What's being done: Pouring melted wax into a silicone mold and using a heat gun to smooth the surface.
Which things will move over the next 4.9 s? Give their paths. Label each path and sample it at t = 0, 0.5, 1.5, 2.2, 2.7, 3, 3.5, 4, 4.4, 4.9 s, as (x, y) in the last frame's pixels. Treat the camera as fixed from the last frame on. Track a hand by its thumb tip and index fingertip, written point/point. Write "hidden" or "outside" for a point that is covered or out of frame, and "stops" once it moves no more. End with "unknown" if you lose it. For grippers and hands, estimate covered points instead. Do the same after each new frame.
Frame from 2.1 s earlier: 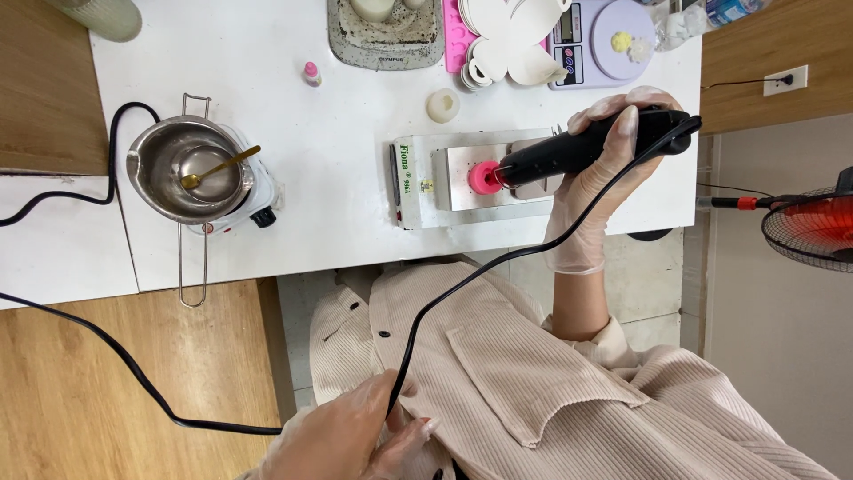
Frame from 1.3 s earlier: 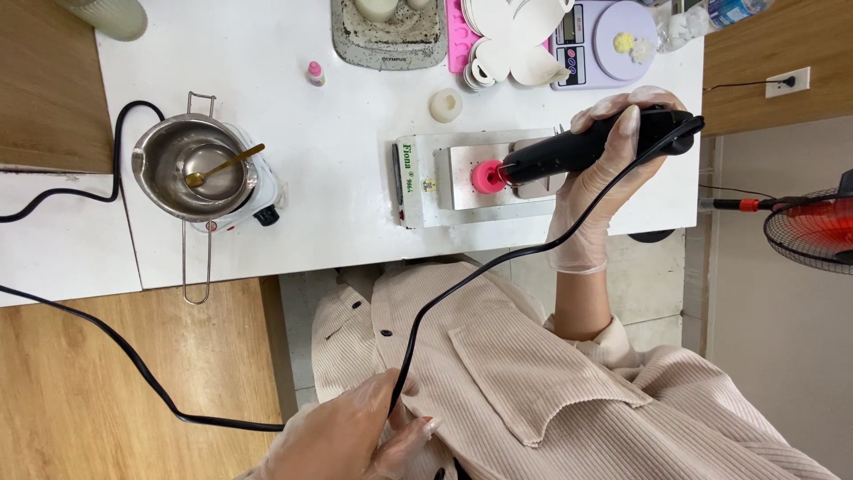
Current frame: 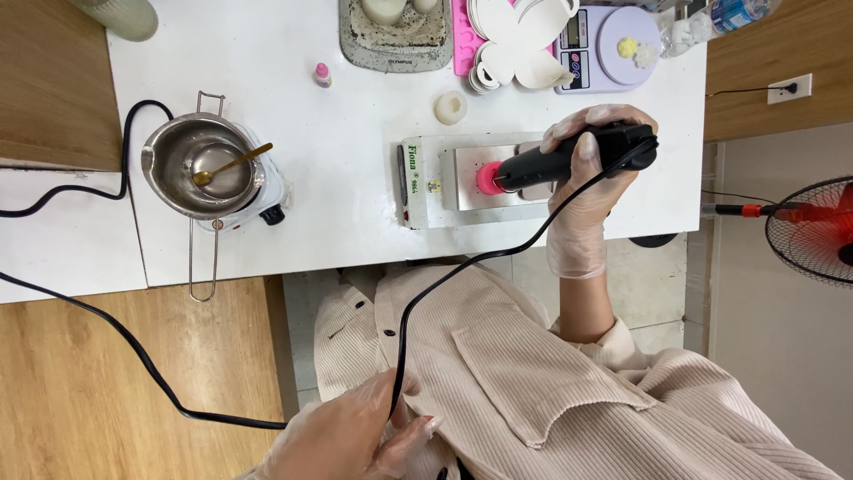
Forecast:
black heat gun with red nozzle: (570, 160) (570, 163) (592, 160) (596, 170) (555, 202) (394, 241) (351, 188) (350, 179) (355, 205) (355, 205)
steel melting pot with wire handle: (201, 165) (201, 165) (201, 165) (201, 165) (201, 165) (201, 165) (201, 165) (216, 178) (306, 167) (485, 175)
small gold spoon: (233, 163) (233, 163) (233, 163) (233, 163) (233, 163) (233, 163) (233, 163) (233, 163) (335, 163) (468, 168)
left hand: (426, 419)/(401, 389) (427, 424)/(401, 391) (441, 433)/(410, 398) (419, 403)/(395, 367) (276, 340)/(327, 357) (253, 371)/(285, 414) (225, 315)/(227, 321) (251, 233)/(266, 264) (320, 249)/(320, 273) (438, 254)/(425, 274)
right hand: (585, 133)/(605, 122) (577, 138)/(594, 131) (627, 133)/(635, 133) (628, 136)/(635, 131) (483, 196)/(537, 168) (365, 305)/(324, 291) (356, 223)/(332, 231) (361, 215)/(316, 221) (400, 189)/(405, 149) (515, 141)/(501, 121)

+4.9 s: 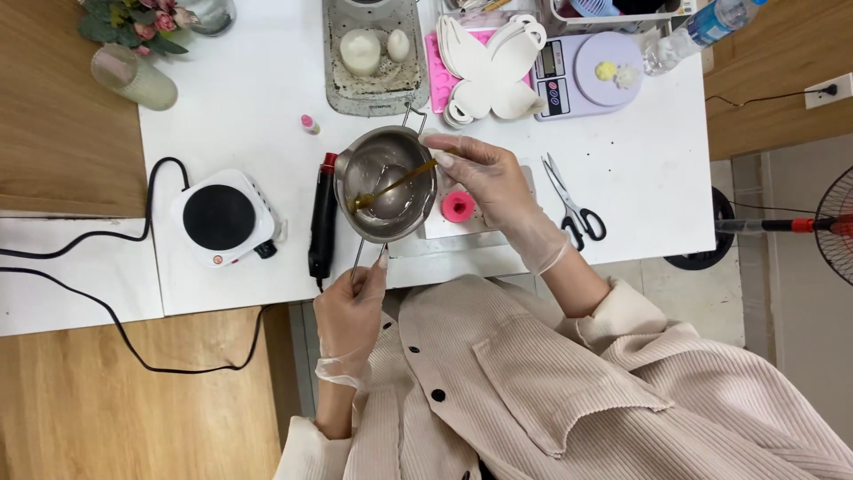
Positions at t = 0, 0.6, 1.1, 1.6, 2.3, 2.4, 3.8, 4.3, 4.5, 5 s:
steel melting pot with wire handle: (386, 184) (411, 187) (407, 194) (402, 201) (387, 211) (386, 212) (394, 213) (384, 211) stops
small gold spoon: (399, 183) (433, 172) (443, 165) (441, 173) (468, 184) (467, 185) (439, 185) (466, 187) (467, 190) (467, 218)
left hand: (384, 265)/(378, 285) (402, 265)/(395, 284) (398, 270)/(389, 287) (400, 274)/(391, 292) (391, 277)/(384, 297) (391, 277)/(384, 297) (396, 278)/(389, 295) (389, 275)/(382, 293) stops
right hand: (444, 156)/(431, 139) (462, 154)/(445, 155) (479, 146)/(461, 149) (477, 140)/(463, 150) (500, 153)/(485, 162) (500, 155)/(485, 165) (476, 154)/(462, 161) (504, 157)/(489, 165) (505, 163)/(491, 167) (483, 209)/(480, 204)

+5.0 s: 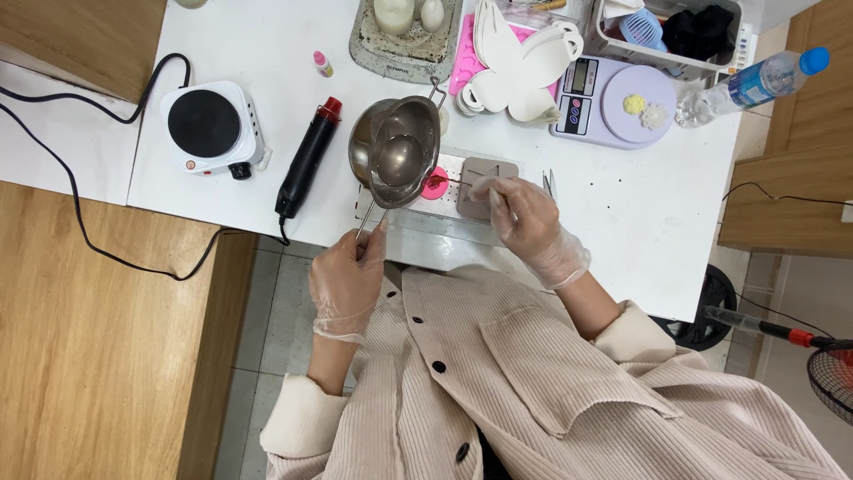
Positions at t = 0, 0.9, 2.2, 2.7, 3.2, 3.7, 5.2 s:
small gold spoon: (475, 187) (463, 157) (481, 158) (456, 158) (484, 167) (471, 188) (480, 170)
right hand: (493, 187)/(492, 181) (506, 139)/(491, 144) (519, 151)/(508, 150) (499, 140)/(483, 145) (528, 151)/(513, 154) (498, 190)/(498, 186) (524, 154)/(508, 158)

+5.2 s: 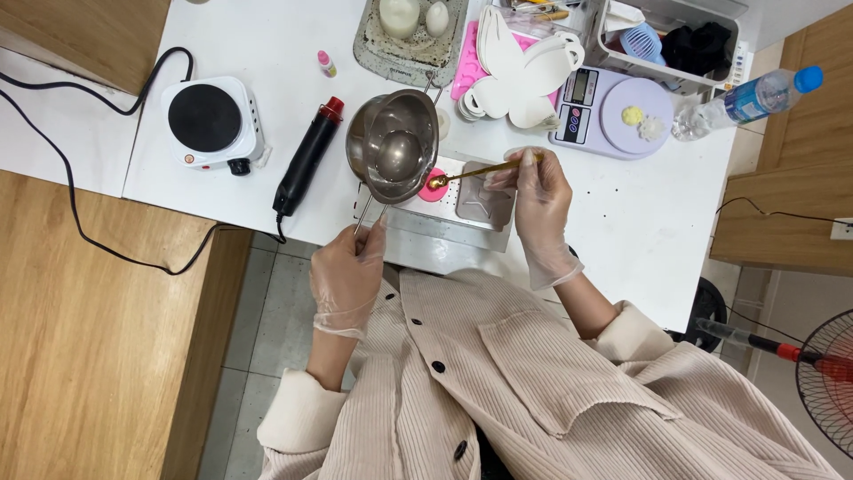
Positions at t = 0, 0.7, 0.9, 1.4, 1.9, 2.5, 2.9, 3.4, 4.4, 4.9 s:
steel melting pot with wire handle: (395, 145) (393, 147) (398, 149) (400, 149) (388, 145) (347, 139) (249, 121) (241, 110) (240, 88) (240, 88)
small gold spoon: (484, 171) (476, 185) (485, 162) (466, 159) (489, 174) (479, 185) (485, 172) (496, 159) (497, 174) (493, 171)
round pink silicone mold: (433, 184) (433, 184) (433, 184) (433, 184) (433, 184) (433, 184) (433, 184) (433, 184) (433, 184) (477, 155)
left hand: (385, 224)/(374, 247) (383, 224)/(372, 244) (386, 226)/(375, 249) (388, 228)/(377, 248) (379, 224)/(367, 247) (354, 215)/(354, 239) (274, 177)/(274, 205) (259, 160)/(262, 182) (422, 191)/(409, 135) (468, 191)/(482, 147)
right hand: (527, 155)/(512, 159) (497, 190)/(496, 183) (524, 155)/(513, 155) (509, 143)/(494, 148) (528, 166)/(515, 166) (508, 189)/(508, 185) (495, 178)/(495, 173) (504, 168)/(506, 164) (501, 182)/(501, 176) (495, 173)/(501, 164)

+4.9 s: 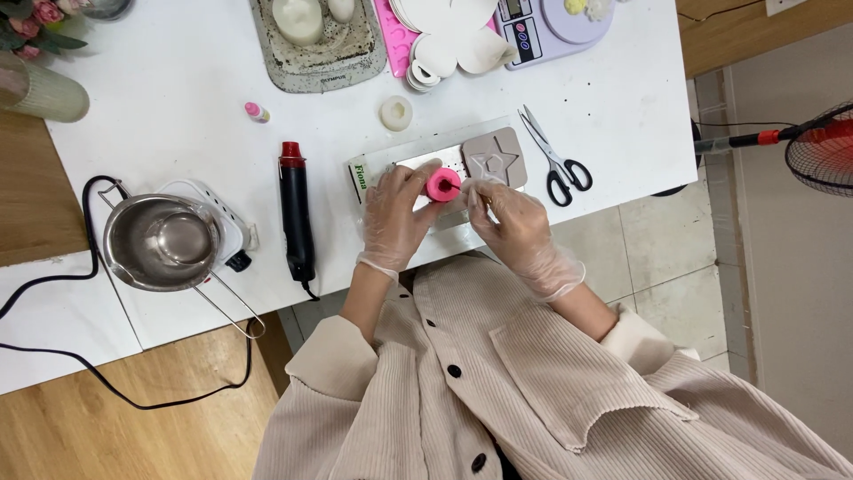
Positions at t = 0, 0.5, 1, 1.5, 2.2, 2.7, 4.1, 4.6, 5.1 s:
right hand: (472, 194)/(475, 185) (468, 197)/(473, 186) (478, 195)/(482, 186) (484, 194)/(487, 182) (477, 199)/(479, 193) (478, 204)/(479, 193) (480, 214)/(477, 197) (479, 216)/(475, 198) (480, 227)/(475, 207)

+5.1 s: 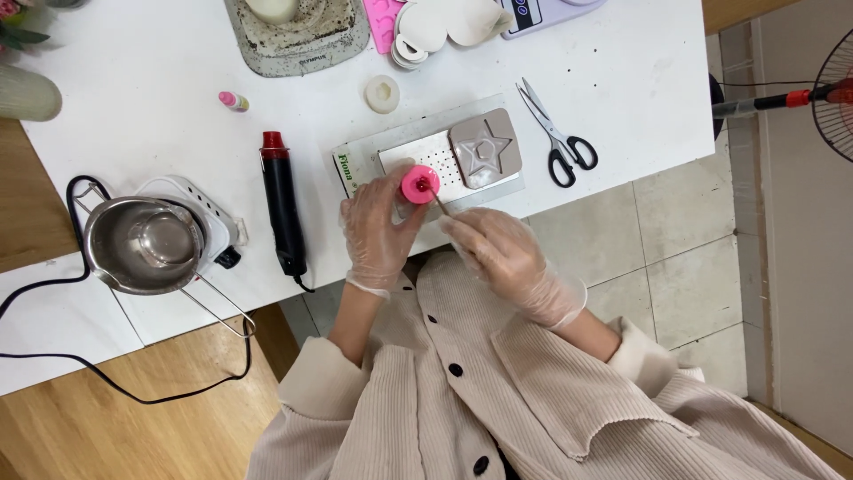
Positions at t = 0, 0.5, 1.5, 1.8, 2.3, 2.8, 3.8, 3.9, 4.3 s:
small gold spoon: (445, 212) (442, 220) (441, 207) (437, 205) (448, 202) (443, 202) (444, 186) stops
left hand: (429, 206)/(412, 164) (423, 207)/(405, 171) (431, 205)/(404, 167) (438, 206)/(406, 173) (439, 205)/(404, 172) (436, 209)/(406, 174) (413, 201)/(400, 158) (411, 204)/(406, 158) (420, 201)/(401, 159)
right hand: (458, 234)/(448, 215) (446, 244)/(442, 224) (453, 215)/(452, 210) (450, 215)/(447, 202) (459, 209)/(459, 200) (452, 210)/(449, 202) (456, 200)/(445, 193) (456, 197)/(446, 195) (451, 190)/(447, 186)

